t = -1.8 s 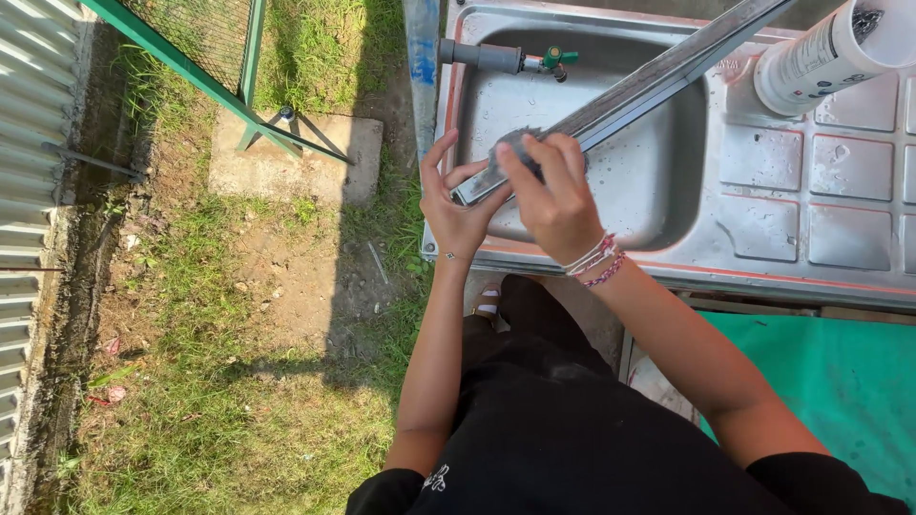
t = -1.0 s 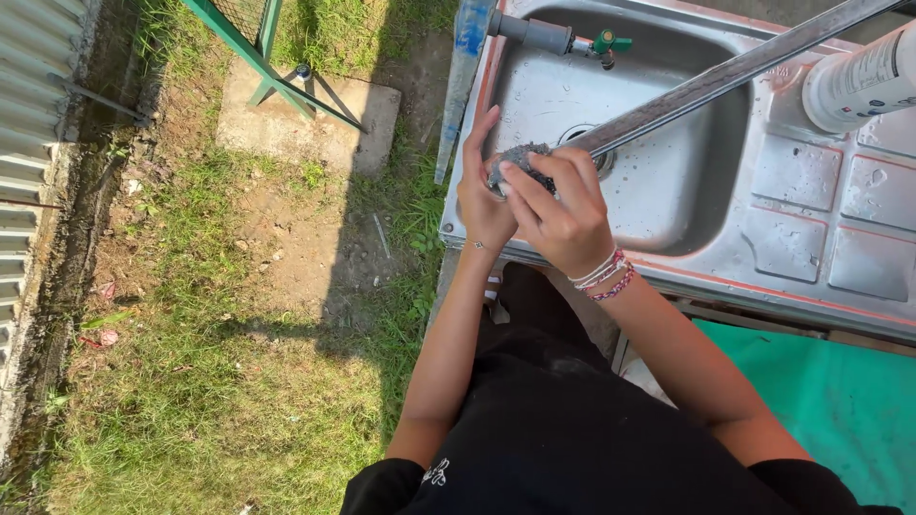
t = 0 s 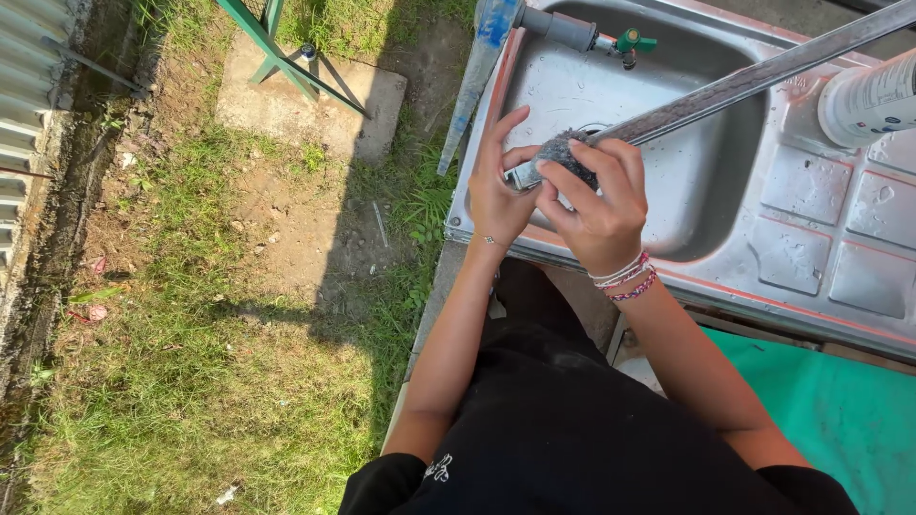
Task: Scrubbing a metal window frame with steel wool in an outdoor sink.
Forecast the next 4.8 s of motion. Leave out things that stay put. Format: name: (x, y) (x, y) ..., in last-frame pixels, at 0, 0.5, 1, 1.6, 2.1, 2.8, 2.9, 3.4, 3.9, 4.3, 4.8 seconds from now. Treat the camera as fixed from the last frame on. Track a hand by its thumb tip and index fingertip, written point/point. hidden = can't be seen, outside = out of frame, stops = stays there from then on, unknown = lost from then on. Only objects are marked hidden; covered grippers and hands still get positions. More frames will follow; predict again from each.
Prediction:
long metal window frame: (726, 90) (723, 92) (720, 89) (727, 79) (715, 84) (678, 94) (676, 95) (659, 104) (693, 96) (688, 92) (677, 92)
grey steel wool pad: (565, 157) (543, 165) (547, 159) (613, 110) (584, 129) (551, 144) (560, 124) (666, 98) hidden hidden hidden
left hand: (554, 178)/(516, 118) (542, 169)/(517, 108) (546, 163)/(544, 128) (567, 154)/(550, 130) (566, 156)/(548, 131) (540, 156)/(531, 128) (524, 156)/(528, 126) (554, 154)/(534, 131) (550, 157)/(530, 133) (530, 145)/(505, 128) (528, 141)/(514, 145)
right hand: (559, 182)/(549, 162) (532, 191)/(527, 176) (531, 177)/(528, 156) (611, 142)/(595, 108) (596, 145)/(564, 128) (520, 168)/(530, 140) (511, 161)/(531, 144) (646, 49)/(671, 96) (605, 51)/(619, 92) (481, 130)/(497, 139) (476, 148)/(495, 148)

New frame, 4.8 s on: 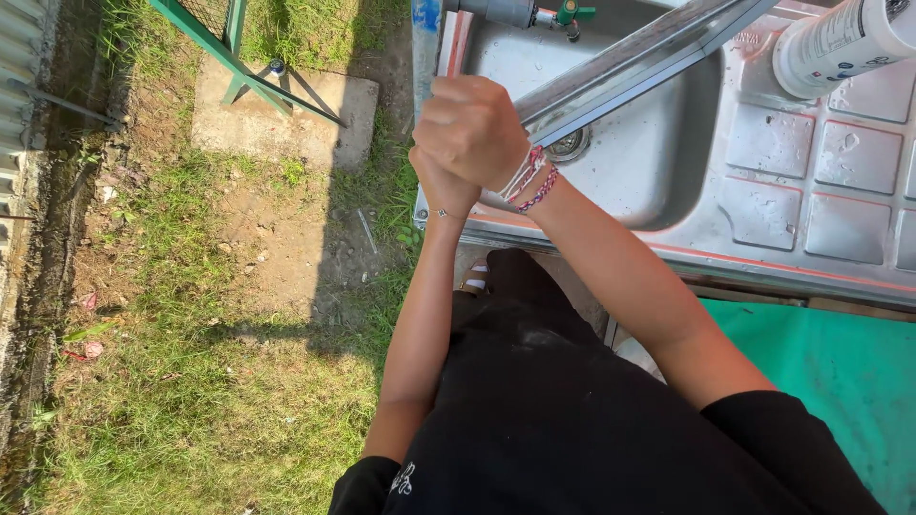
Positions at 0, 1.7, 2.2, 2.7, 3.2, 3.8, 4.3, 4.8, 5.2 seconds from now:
long metal window frame: (630, 69) (651, 50) (676, 52) (678, 77) (653, 114) (656, 108) (648, 107) stops
grey steel wool pad: hidden hidden hidden hidden hidden hidden (709, 58) (674, 95) hidden
left hand: (488, 132)/(476, 137) (514, 121)/(482, 111) (545, 128)/(527, 103) (581, 144)/(573, 117) (599, 169)/(598, 135) (599, 163)/(591, 130) (595, 155)/(582, 125) stops
right hand: (430, 144)/(448, 143) (521, 53)/(540, 65) (580, 20)/(596, 43) unknown

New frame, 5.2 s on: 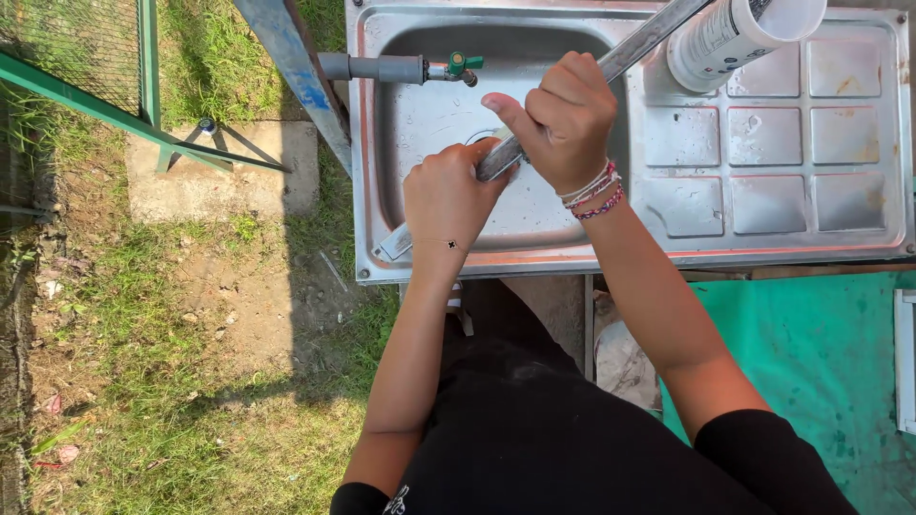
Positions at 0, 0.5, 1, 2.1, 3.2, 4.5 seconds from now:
left hand: (513, 169)/(497, 144) (510, 168)/(492, 142) (515, 167)/(495, 141) (518, 168)/(495, 153) (518, 170)/(501, 153) (547, 127)/(519, 104)

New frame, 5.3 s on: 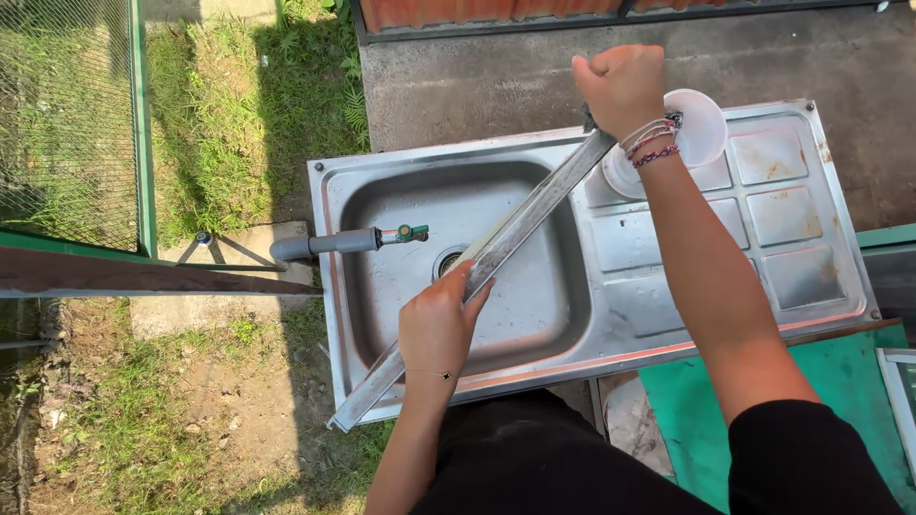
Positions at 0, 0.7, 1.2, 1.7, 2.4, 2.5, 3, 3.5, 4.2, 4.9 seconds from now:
long metal window frame: (501, 243) (485, 251) (484, 244) (490, 241) (492, 255) (490, 254) (493, 258) (490, 259) (482, 255) (488, 250)
grey steel wool pad: (594, 114) hidden hidden hidden (636, 97) hidden hidden hidden (489, 263) (534, 196)
left hand: (487, 279)/(466, 261) (485, 270)/(462, 250) (479, 259)/(454, 244) (485, 260)/(457, 246) (489, 276)/(467, 261) (490, 276)/(467, 262) (493, 278)/(470, 262) (492, 275)/(470, 259) (478, 274)/(462, 256) (487, 272)/(462, 260)
right hand: (567, 63)/(594, 96) (486, 154)/(522, 180) (545, 83)/(565, 117) (560, 56)/(578, 88) (647, 36)/(655, 68) (664, 37)/(672, 61) (527, 158)/(553, 180) (529, 176)/(548, 200) (484, 248)/(501, 242) (532, 214)/(528, 206)

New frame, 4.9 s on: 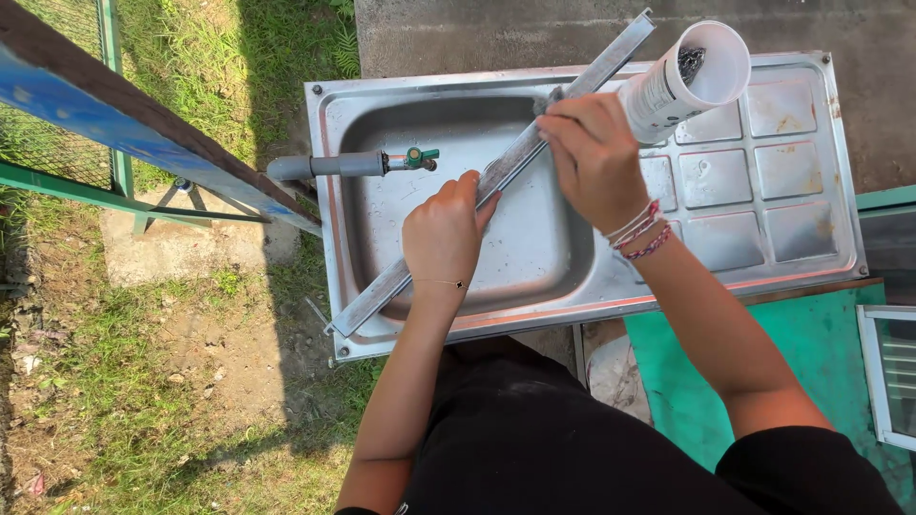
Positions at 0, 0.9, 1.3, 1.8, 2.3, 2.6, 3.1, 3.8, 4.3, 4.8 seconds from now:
long metal window frame: (498, 175) (505, 178) (505, 175) (515, 177) (516, 183) (519, 182) (523, 187) (526, 199) (524, 195) (523, 188)
grey steel wool pad: (552, 109) (567, 105) (566, 125) (548, 161) (551, 186) (552, 200) (557, 209) (563, 220) (571, 208) (559, 212)
left hand: (497, 198)/(471, 186) (502, 202)/(478, 184) (500, 205)/(479, 183) (497, 220)/(451, 144) (503, 210)/(449, 138) (508, 209)/(463, 140) (511, 223)/(473, 146) (520, 228)/(481, 152) (519, 222)/(474, 150) (516, 219)/(480, 153)
right hand: (549, 130)/(546, 119) (567, 123)/(559, 109) (556, 142)/(551, 131) (538, 166)/(534, 158) (527, 180)/(524, 174) (534, 180)/(533, 175) (540, 179)/(537, 176) (542, 200)/(535, 195) (548, 189)/(543, 183) (540, 189)/(533, 187)

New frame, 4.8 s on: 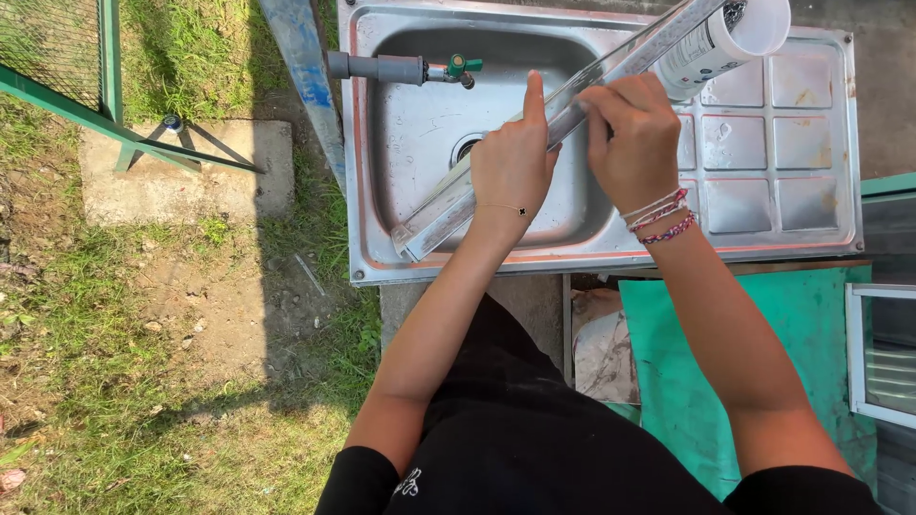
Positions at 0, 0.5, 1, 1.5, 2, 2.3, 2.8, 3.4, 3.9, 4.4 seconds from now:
long metal window frame: (564, 114) (563, 118) (562, 118) (559, 129) (570, 133) (560, 134) (567, 137) (573, 124) (573, 117) (569, 111)
grey steel wool pad: (607, 129) (608, 127) (610, 125) (602, 142) (636, 145) (583, 188) (574, 197) (581, 165) (585, 152) (551, 145)
left hand: (552, 150)/(526, 72) (552, 152)/(527, 73) (552, 156)/(531, 77) (551, 156)/(535, 79) (548, 158)/(548, 98) (526, 167)/(531, 141) (526, 180)/(525, 150) (534, 173)/(531, 138) (538, 163)/(532, 134) (521, 157)/(523, 131)
right hand: (590, 104)/(584, 100) (589, 109)/(585, 102) (596, 108)/(589, 107) (588, 122)/(582, 119) (610, 122)/(608, 115) (572, 153)/(572, 144) (565, 163)/(562, 152) (582, 144)/(579, 132) (598, 124)/(600, 115) (546, 160)/(546, 139)

